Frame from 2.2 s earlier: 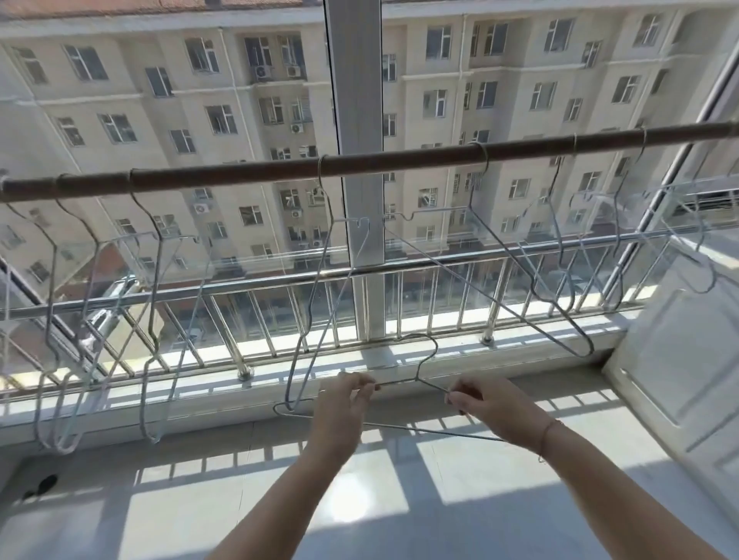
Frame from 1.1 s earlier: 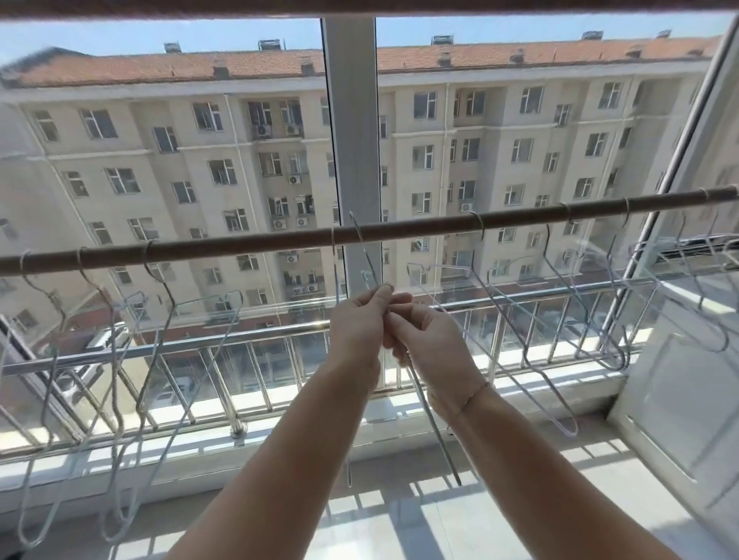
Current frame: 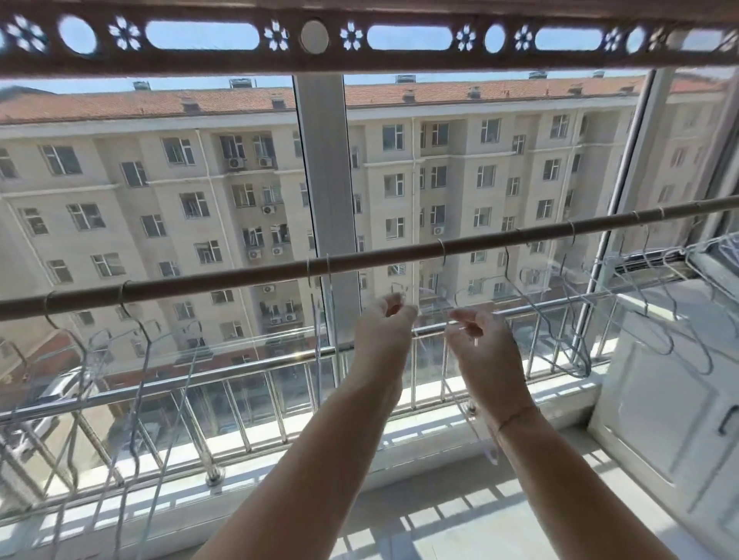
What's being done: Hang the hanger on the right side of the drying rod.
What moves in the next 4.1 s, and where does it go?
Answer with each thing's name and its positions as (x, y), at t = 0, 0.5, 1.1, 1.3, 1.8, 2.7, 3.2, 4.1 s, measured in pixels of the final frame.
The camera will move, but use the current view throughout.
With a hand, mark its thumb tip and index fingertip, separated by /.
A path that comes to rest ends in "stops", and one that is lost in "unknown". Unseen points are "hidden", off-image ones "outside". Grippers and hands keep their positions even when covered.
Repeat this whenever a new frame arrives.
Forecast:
wire hanger: (525, 321) (525, 321) (525, 301) (517, 314) (512, 372) (566, 348) (544, 333) (489, 331)
left hand: (413, 309)/(404, 298) (526, 291)/(507, 279) (529, 288)/(523, 281) (522, 293)/(519, 286) (501, 367)/(509, 362) (561, 318)/(560, 325) (544, 292)/(537, 284) (492, 300)/(488, 294)
right hand: (446, 325)/(448, 310) (545, 317)/(543, 298) (530, 295)/(526, 295) (523, 297)/(515, 302) (535, 363)/(527, 348) (577, 352)/(567, 351) (539, 304)/(528, 310) (491, 304)/(486, 320)

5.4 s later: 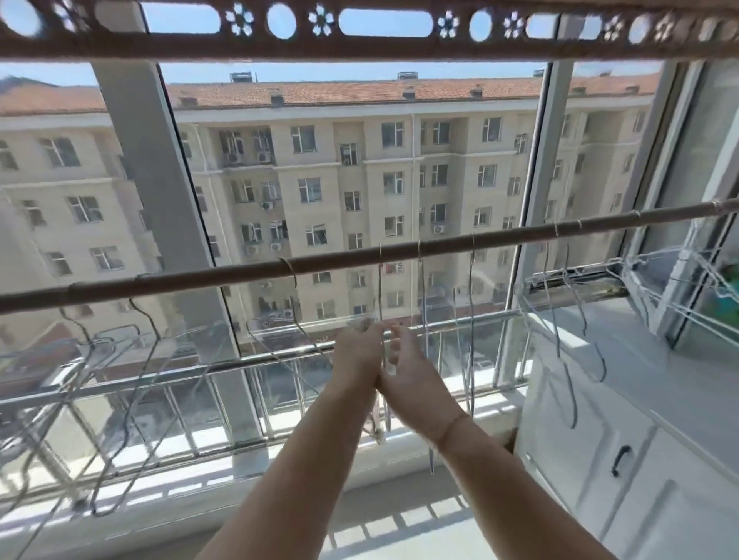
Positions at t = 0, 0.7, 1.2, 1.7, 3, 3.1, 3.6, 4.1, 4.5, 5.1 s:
wire hanger: (379, 358) (387, 351) (388, 402) (377, 458) (349, 349) (347, 349) (335, 348) stops
wire hanger: (426, 352) (426, 352) (426, 352) (426, 352) (426, 352) (426, 352) (426, 352) (429, 327) (398, 388) (411, 440)
left hand: (384, 325)/(385, 319) (383, 306)/(393, 307) (375, 402)/(386, 396) (348, 427)/(359, 425) (345, 318)/(352, 323) (342, 318)/(345, 320) (421, 303)/(411, 298) (431, 292)/(443, 296) (410, 358)/(420, 359) (401, 433)/(422, 435)
right hand: (369, 358)/(382, 322) (388, 342)/(373, 347) (406, 401)/(402, 377) (407, 439)/(395, 443) (340, 329)/(330, 333) (339, 332)/(329, 338) (445, 335)/(447, 322) (440, 322)/(434, 322) (429, 375)/(426, 381) (451, 426)/(443, 408)

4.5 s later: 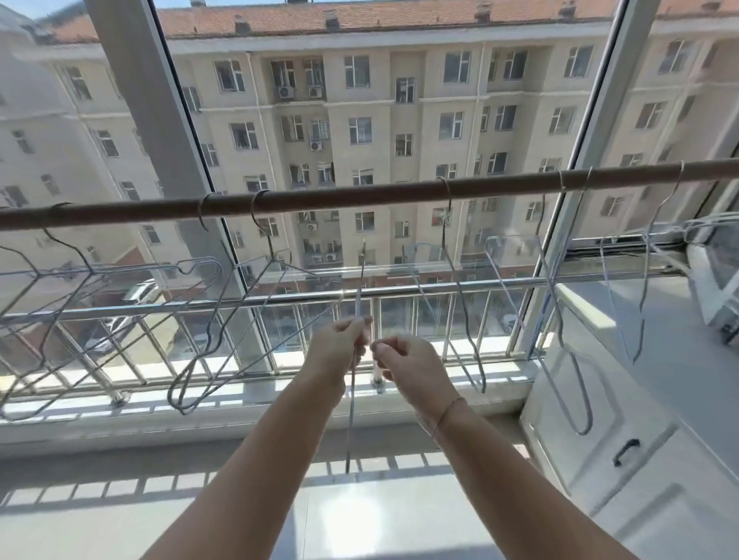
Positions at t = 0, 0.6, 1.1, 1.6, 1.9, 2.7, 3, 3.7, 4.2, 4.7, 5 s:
wire hanger: (356, 352) (362, 407) (387, 429) (388, 441) (372, 386) (357, 332) (361, 317) stops
wire hanger: (548, 318) (548, 318) (548, 318) (548, 318) (548, 318) (548, 318) (548, 318) (555, 325) (550, 337) (544, 307) (523, 300)
left hand: (362, 323)/(375, 326) (338, 401)/(359, 407) (359, 395)/(368, 396) (384, 390)/(383, 379) (363, 327)/(372, 323) (358, 271)/(364, 268) (386, 233)/(364, 217) (552, 283)/(560, 292) (572, 273)/(584, 282) (553, 250)/(556, 259) (535, 247)/(541, 255)
right hand: (375, 345)/(369, 351) (397, 401)/(394, 380) (439, 437)/(433, 453) (390, 431)/(365, 429) (359, 370)/(337, 362) (348, 302)/(331, 310) (429, 286)/(426, 272) (569, 343)/(565, 351) (560, 326)/(564, 347) (565, 281)/(558, 305) (540, 285)/(541, 295)

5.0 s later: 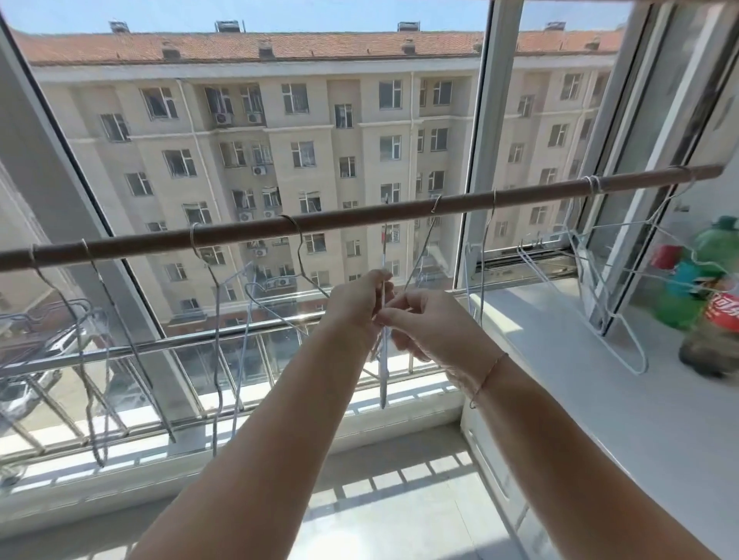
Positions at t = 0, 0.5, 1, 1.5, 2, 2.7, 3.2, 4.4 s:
wire hanger: (383, 323) (382, 331) (378, 345) (390, 393) (386, 435) (395, 456) (405, 428) (381, 320)
wire hanger: (421, 271) (418, 291) (430, 294) (435, 299) (435, 299) (435, 299) (435, 299) (441, 288)
left hand: (388, 273)/(393, 280) (385, 286)/(392, 291) (384, 301)/(389, 307) (394, 343)/(399, 349) (365, 431)/(378, 438) (359, 407)/(348, 409) (396, 361)/(402, 358) (439, 268)/(427, 264)
right hand: (379, 311)/(380, 320) (392, 313)/(396, 315) (400, 338)/(413, 342) (402, 402)/(395, 410) (433, 424)/(426, 394) (437, 454)/(418, 459) (396, 399)/(380, 384) (428, 325)/(442, 313)

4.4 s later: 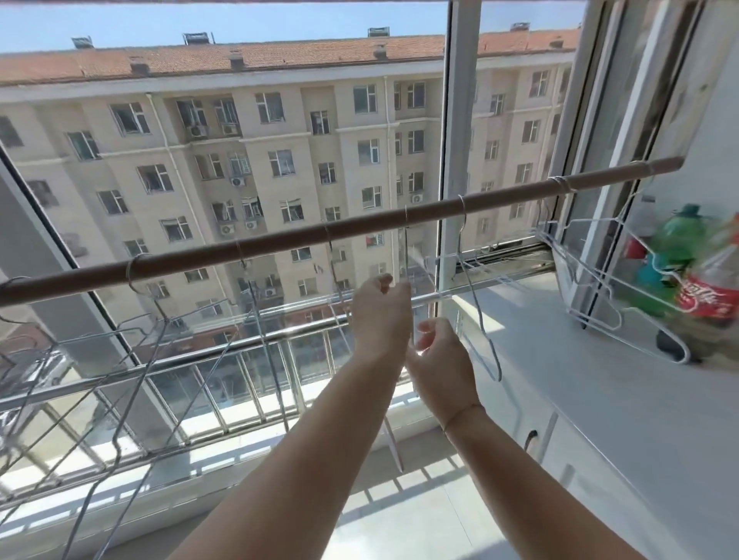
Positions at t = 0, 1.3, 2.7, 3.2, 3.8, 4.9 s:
wire hanger: (410, 300) (413, 388) (436, 310) stops
white wire hanger: (589, 294) (589, 294) (589, 294) (589, 294) (564, 271) (523, 274)
left hand: (407, 280)/(396, 276) (396, 388)/(413, 386) (430, 276)/(431, 277) (453, 247)/(430, 242) (591, 259)/(580, 264) (533, 253)/(551, 253)
right hand: (400, 339)/(414, 325) (435, 367)/(429, 342) (433, 292)/(419, 292) (505, 282)/(496, 277) (645, 279)/(628, 267) (565, 286)/(557, 299)

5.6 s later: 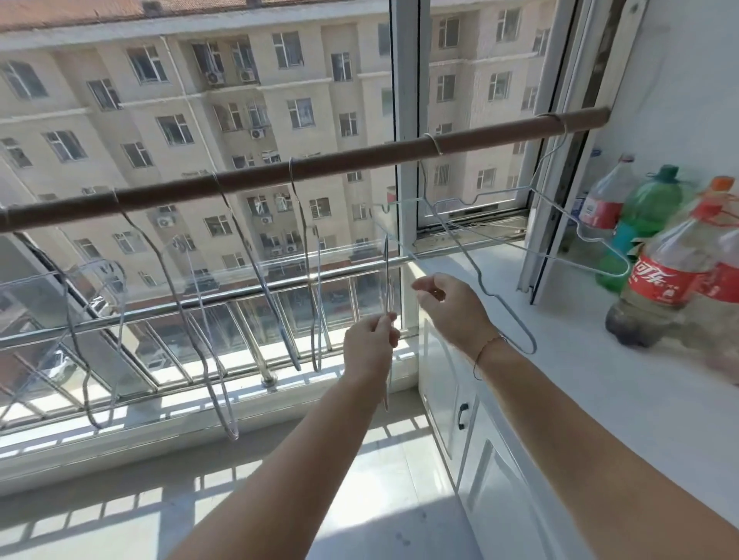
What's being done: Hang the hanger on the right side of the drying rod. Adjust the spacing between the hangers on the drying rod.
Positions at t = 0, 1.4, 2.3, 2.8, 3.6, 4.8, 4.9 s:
white wire hanger: (387, 329) (423, 303) (374, 260) (378, 245) stops
white wire hanger: (456, 260) (456, 260) (456, 260) (455, 263) (460, 312) (538, 271) (531, 249)
left hand: (386, 318)/(400, 317) (424, 249)/(428, 254) (376, 222)/(373, 228) (438, 224)/(425, 228) (458, 288)/(460, 279) (536, 249)/(542, 246) (529, 227)/(537, 224)
right hand: (421, 288)/(411, 282) (427, 267)/(411, 270) (377, 237)/(369, 244) (461, 258)/(456, 258) (475, 278)/(469, 286) (544, 268)/(530, 271) (535, 243)/(523, 247)

